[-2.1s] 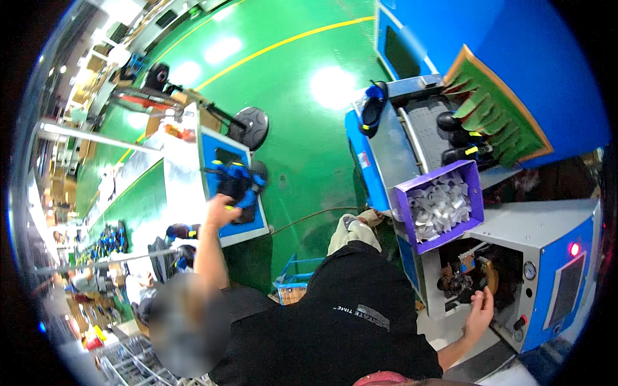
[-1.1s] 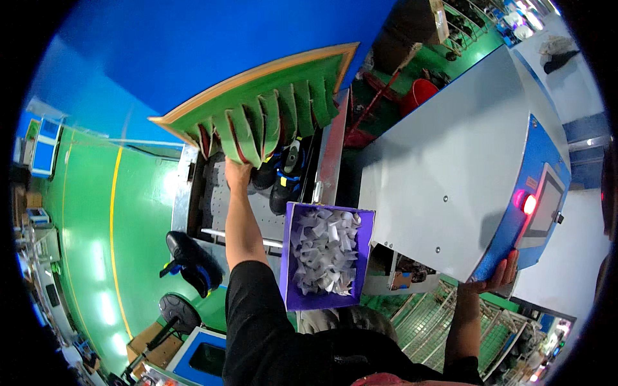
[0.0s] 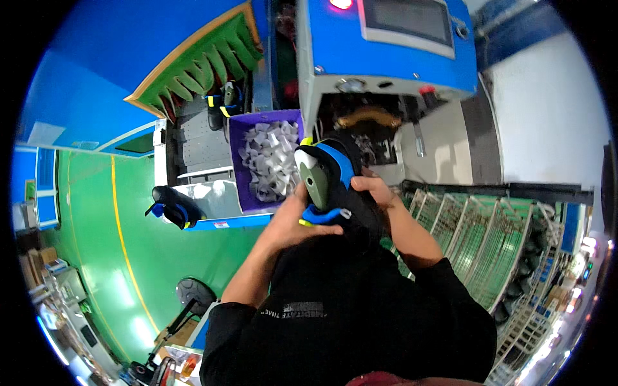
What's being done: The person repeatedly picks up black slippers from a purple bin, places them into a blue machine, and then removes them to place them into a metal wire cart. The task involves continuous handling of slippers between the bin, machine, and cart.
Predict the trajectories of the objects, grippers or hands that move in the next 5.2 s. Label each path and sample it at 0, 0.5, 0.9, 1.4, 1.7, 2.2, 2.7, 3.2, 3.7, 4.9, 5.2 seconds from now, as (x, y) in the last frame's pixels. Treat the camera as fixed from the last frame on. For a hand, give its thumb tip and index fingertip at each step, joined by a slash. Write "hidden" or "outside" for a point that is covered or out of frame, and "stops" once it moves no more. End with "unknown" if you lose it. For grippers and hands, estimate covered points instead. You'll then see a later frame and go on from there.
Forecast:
black shoe with blue and yellow straps: (340, 188) (407, 213) (399, 180) (377, 149) (373, 147) (372, 202) (351, 225) (376, 219) (400, 229) (219, 183) (219, 183)
green shoe last: (314, 181) hidden hidden hidden hidden (369, 156) (380, 170) (537, 330) (520, 330) hidden hidden
small white paper insert: (304, 159) (332, 168) (348, 173) (302, 175) hidden hidden hidden hidden hidden hidden hidden
left hand: (335, 225)/(314, 181) (355, 225)/(351, 230) (348, 182)/(338, 179) (307, 181)/(296, 182) (285, 177)/(278, 178) (345, 177)/(361, 200) (350, 198)/(349, 208) (371, 196)/(363, 199) (386, 215)/(379, 213) (206, 139)/(203, 140) (226, 102)/(213, 106)
right hand: (353, 182)/(331, 166) (396, 216)/(391, 181) (395, 179)/(407, 149) (367, 147)/(380, 117) (367, 148)/(379, 119) (361, 228)/(367, 197) (382, 194)/(387, 170) (520, 338)/(531, 338) (520, 335)/(520, 333) (356, 87)/(362, 58) (358, 100)/(373, 65)

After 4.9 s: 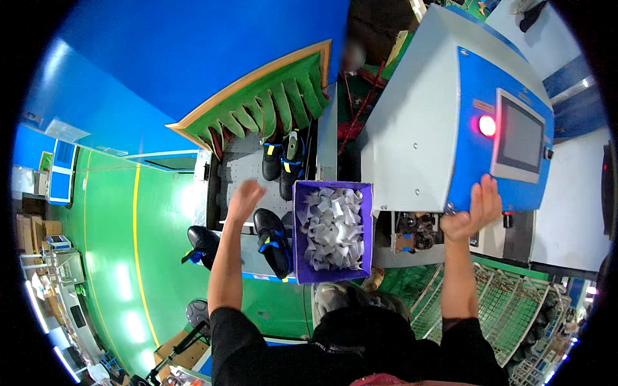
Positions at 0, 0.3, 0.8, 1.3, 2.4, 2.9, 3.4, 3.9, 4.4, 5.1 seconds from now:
black shoe with blue and yellow straps: (272, 158) (274, 142) (276, 207) (416, 286) (451, 250) (442, 251) (439, 285) (457, 261) (443, 222) (426, 278)
green shoe last: hidden hidden (260, 193) hidden hidden hidden (425, 266) hidden hidden (427, 228)
left hand: (263, 190)/(257, 188) (285, 146)/(269, 145) (274, 219)/(263, 200) (400, 285)/(383, 285) (392, 269)/(381, 262) (365, 244)/(348, 230) (415, 292)/(414, 290) (399, 279)/(396, 272) (377, 272)/(373, 267) (402, 255)/(406, 265)
right hand: (466, 214)/(477, 182) (463, 226)/(485, 194) (446, 222)/(467, 194) (420, 308)/(431, 257) (442, 253)/(466, 223) (433, 255)/(453, 221) (444, 284)/(437, 266) (449, 264)/(471, 234) (426, 238)/(443, 207) (412, 298)/(432, 282)

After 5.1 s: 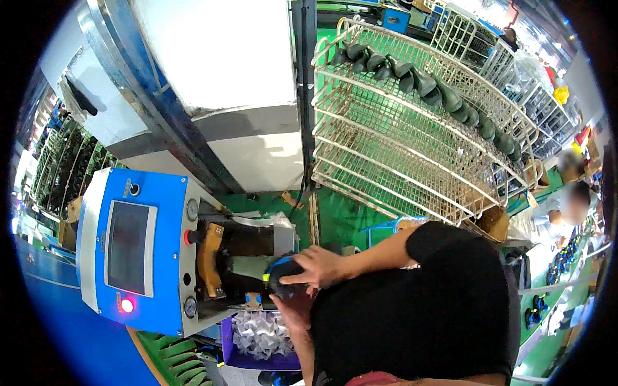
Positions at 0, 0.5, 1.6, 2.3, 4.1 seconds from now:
black shoe with blue and yellow straps: (287, 276) (310, 295) (283, 360) outside outside
black shoe with blue and yellow straps: (214, 356) (214, 356) (214, 356) (214, 356) (321, 239)
left hand: (271, 294)/(288, 279) (296, 290)/(308, 283) outside/(298, 382) (264, 385)/outside (286, 286)/(295, 279)
right hand: (308, 286)/(282, 282) (273, 278)/(262, 258) (412, 41)/(411, 32) (179, 295)/(160, 288) (302, 246)/(284, 242)

